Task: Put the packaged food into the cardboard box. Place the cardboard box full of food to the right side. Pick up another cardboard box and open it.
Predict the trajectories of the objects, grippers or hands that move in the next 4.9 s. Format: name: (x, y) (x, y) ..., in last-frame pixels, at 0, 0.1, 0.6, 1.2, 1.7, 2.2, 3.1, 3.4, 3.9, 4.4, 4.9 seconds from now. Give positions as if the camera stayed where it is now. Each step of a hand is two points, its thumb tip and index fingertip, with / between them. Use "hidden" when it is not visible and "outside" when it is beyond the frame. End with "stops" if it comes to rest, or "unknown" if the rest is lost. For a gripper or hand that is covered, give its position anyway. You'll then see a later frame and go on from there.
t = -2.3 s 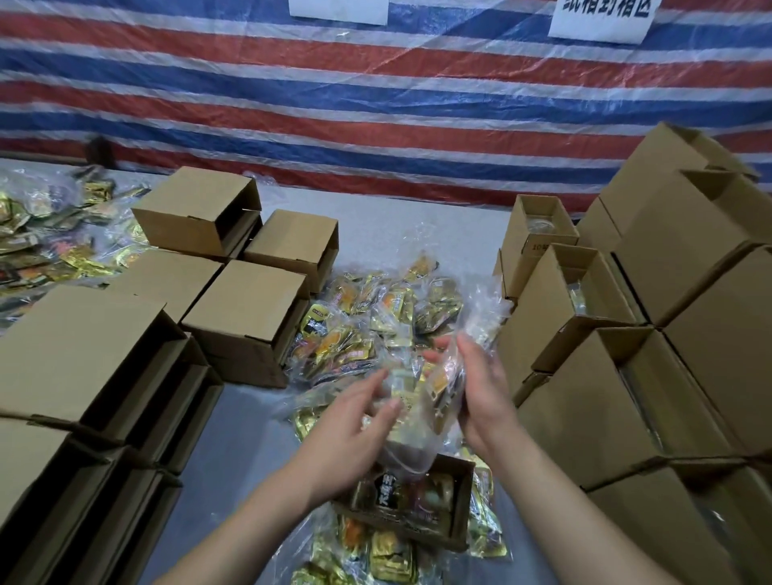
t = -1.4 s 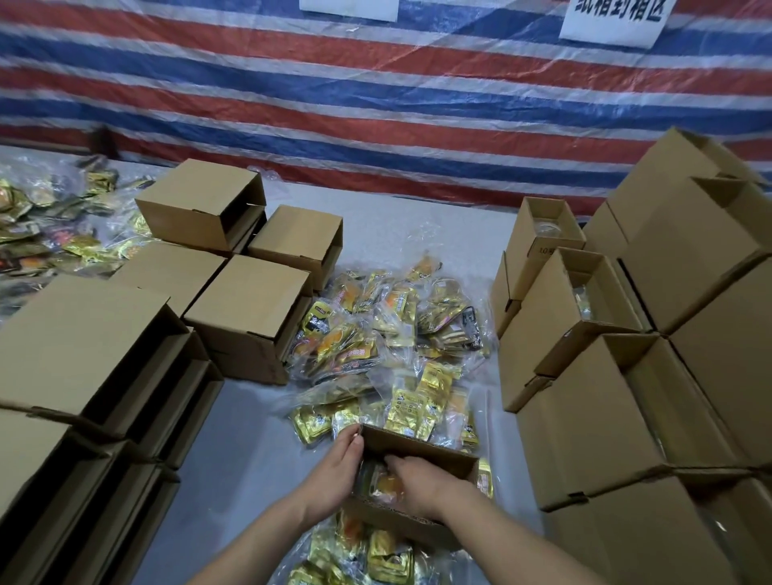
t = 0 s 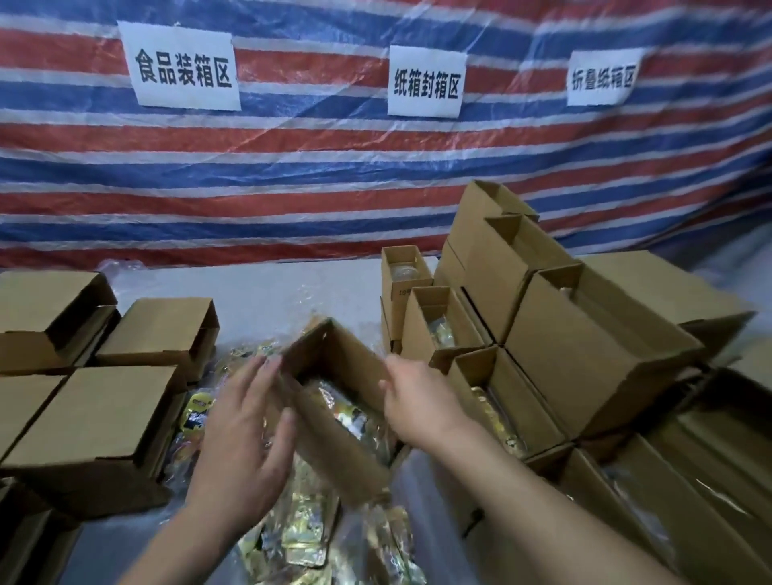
open brown cardboard box: (338, 410) (369, 377) (685, 510) (768, 488) outside hidden hidden hidden hidden hidden hidden
clear bag of gold snack packets: (350, 416) (376, 380) hidden hidden hidden hidden hidden hidden hidden hidden hidden
left hand: (293, 403)/(282, 355) (341, 409)/(353, 331) (654, 534)/(684, 500) (735, 484)/(764, 462) (722, 463)/(765, 432) (285, 435)/(289, 425) outside outside/(233, 582) outside outside/(213, 572) (117, 387)/(100, 371)
right hand: (381, 381)/(382, 387) (408, 350)/(412, 355) (686, 443)/(685, 445) outside outside (356, 481)/(366, 491) outside outside/(315, 561) outside outside (283, 528)/(298, 538)

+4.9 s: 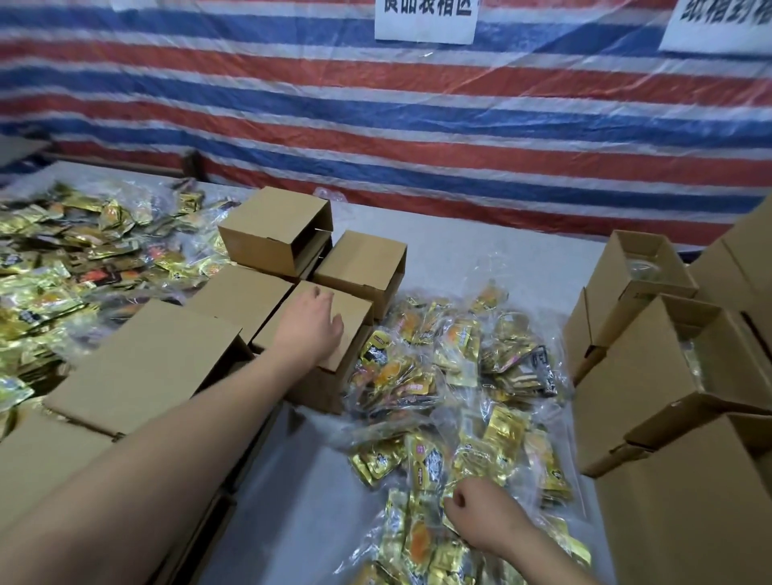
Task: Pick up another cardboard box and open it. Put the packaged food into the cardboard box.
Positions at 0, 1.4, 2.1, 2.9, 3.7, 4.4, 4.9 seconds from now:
small brown cardboard box: (276, 229) (354, 159) (496, 516) outside stops
clear bag of gold and black snack packets: (473, 468) (473, 468) (473, 468) (473, 468) (473, 488) (522, 425) (533, 502)
left hand: (339, 311)/(328, 292) (299, 133)/(310, 129) (461, 431)/(464, 440) (426, 521)/(429, 527) (507, 507)/(459, 446) (540, 431)/(516, 406) (436, 497)/(432, 458)
right hand: (446, 498)/(464, 520) (471, 305)/(474, 321) (550, 467)/(543, 471) (504, 555)/(497, 545) (513, 532)/(512, 544) (546, 416)/(507, 414) (504, 470)/(489, 475)

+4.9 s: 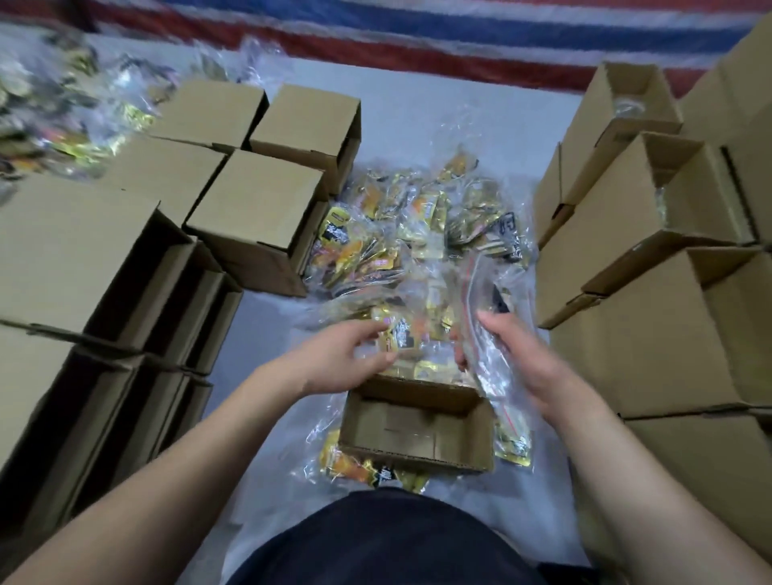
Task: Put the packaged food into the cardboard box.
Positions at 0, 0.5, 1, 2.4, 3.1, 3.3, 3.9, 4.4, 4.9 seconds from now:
clear bag of gold and black snack packets: (489, 344) (397, 413) (392, 427) (405, 433) stops
clear bag of gold and orange snack packets: (401, 328) (401, 328) (401, 328) (416, 327) (401, 343) (401, 341) (394, 304) (496, 290) (399, 393)
left hand: (396, 353)/(393, 321) (379, 363)/(378, 386) (382, 364)/(377, 388) (391, 352)/(397, 301) (390, 329)/(385, 331) (397, 338)/(374, 325) (365, 279)/(361, 295) (490, 350)/(488, 318) (371, 375)/(382, 379)
right hand: (462, 318)/(448, 327) (385, 426)/(379, 395) (395, 422)/(397, 425) (428, 369)/(443, 383) (424, 363)/(432, 373) (424, 365)/(439, 378) (434, 338)/(431, 353) (497, 234)/(457, 266) (429, 411)/(419, 405)

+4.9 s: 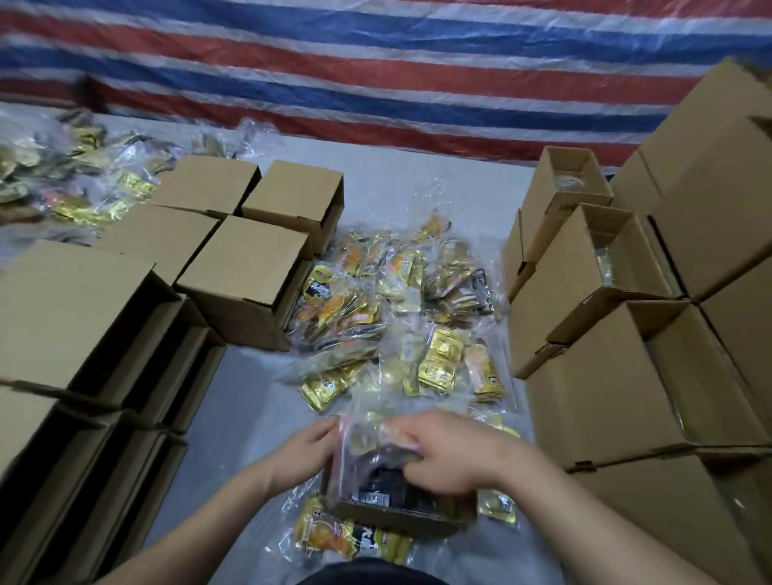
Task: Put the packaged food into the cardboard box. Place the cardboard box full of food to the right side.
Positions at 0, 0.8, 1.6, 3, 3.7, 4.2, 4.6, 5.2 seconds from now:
small brown cardboard box: (401, 489) (390, 486) (392, 501) (482, 346) (643, 122) (637, 110) (612, 126) (607, 119)
clear bag of gold and orange snack packets: (374, 444) (361, 477) (357, 485) (488, 346) (644, 107) (643, 82) (617, 97) (621, 81)
left hand: (349, 428)/(360, 431) (345, 421)/(362, 436) (353, 428)/(366, 436) (454, 304)/(419, 256) (644, 65)/(624, 108) (651, 46)/(630, 87) (610, 67)/(589, 105) (612, 68)/(596, 95)
right hand: (403, 461)/(393, 456) (378, 503)/(367, 463) (363, 497)/(369, 526) (529, 316)/(526, 308) (702, 86)/(699, 83) (690, 62)/(687, 63) (654, 83)/(650, 93) (654, 86)/(648, 93)

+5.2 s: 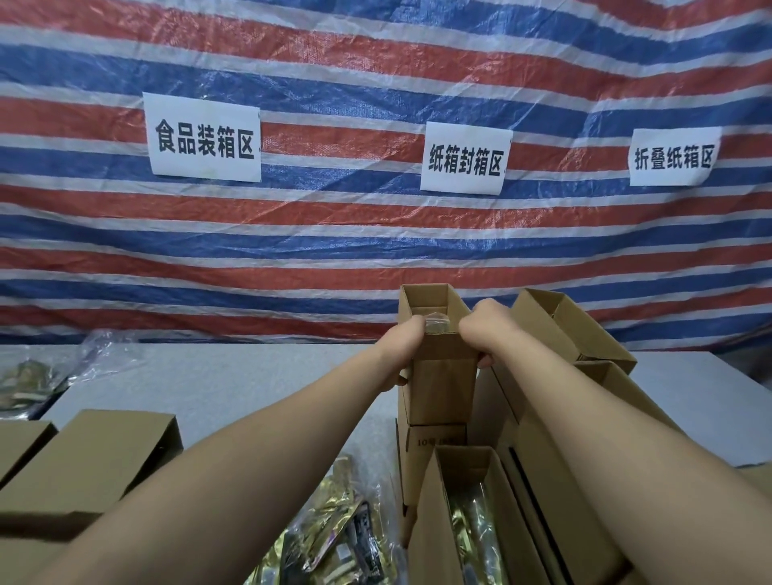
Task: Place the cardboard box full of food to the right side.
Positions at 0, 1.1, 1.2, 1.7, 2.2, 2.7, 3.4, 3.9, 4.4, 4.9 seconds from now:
small brown cardboard box: (437, 356) (457, 362) (458, 364) (458, 363) (458, 362) (454, 366) (452, 362) (460, 361) (464, 358) (471, 358)
clear bag of gold and orange snack packets: (437, 323) (454, 334) (455, 334) (458, 331) (458, 330) (449, 328) (445, 328) (454, 329) (461, 321) (472, 321)
small cardboard box with printed number: (425, 446) (429, 459) (436, 445) (434, 442) (434, 442) (430, 451) (428, 450) (431, 448) (434, 440) (440, 436)
left hand: (425, 314)/(424, 328) (420, 408)/(447, 412) (417, 420)/(425, 417) (413, 413)/(418, 414) (402, 373)/(410, 383) (403, 364)/(419, 373) (394, 367)/(413, 380) (407, 362)/(415, 371) (406, 367)/(411, 372) (423, 383)/(431, 382)
right hand: (467, 327)/(464, 333) (497, 348)/(494, 345) (497, 347)/(496, 343) (497, 336)/(493, 338) (494, 335)/(497, 335) (499, 338)/(495, 340) (492, 337)/(489, 338) (498, 342)/(499, 344) (504, 330)/(505, 336) (510, 330)/(512, 335)

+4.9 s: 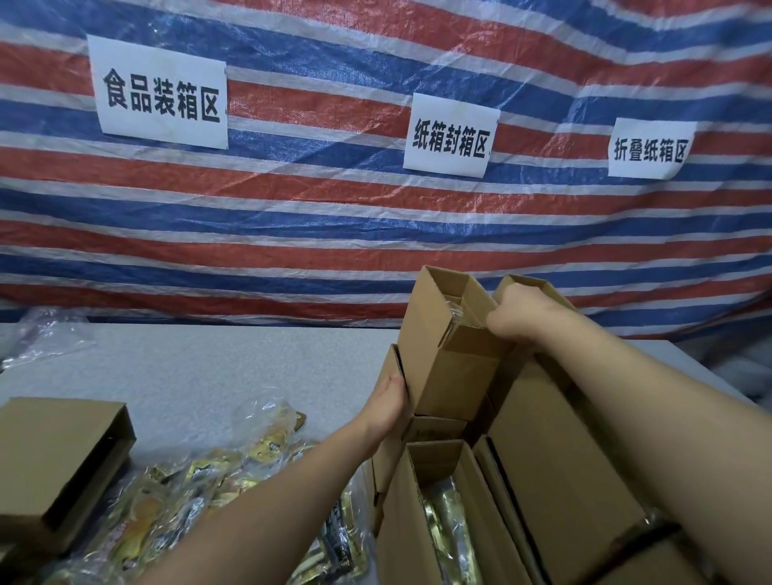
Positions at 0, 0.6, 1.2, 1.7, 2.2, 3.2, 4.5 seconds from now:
small brown cardboard box: (451, 345) (454, 343) (438, 346) (433, 348) (436, 346) (439, 345) (431, 348)
clear bag of gold and orange snack packets: (454, 306) (448, 310) (436, 304) (428, 308) (440, 302) (441, 303) (437, 317)
left hand: (399, 370)/(407, 368) (415, 382)/(397, 389) (396, 403)/(404, 413) (387, 383)/(386, 391) (382, 378)/(382, 381) (391, 427)/(411, 438) (388, 428)/(413, 442)
right hand: (493, 316)/(495, 322) (506, 318)/(506, 319) (502, 315)/(501, 317) (482, 322)/(483, 328) (475, 309)/(486, 325) (464, 312)/(478, 330) (452, 320)/(474, 346)

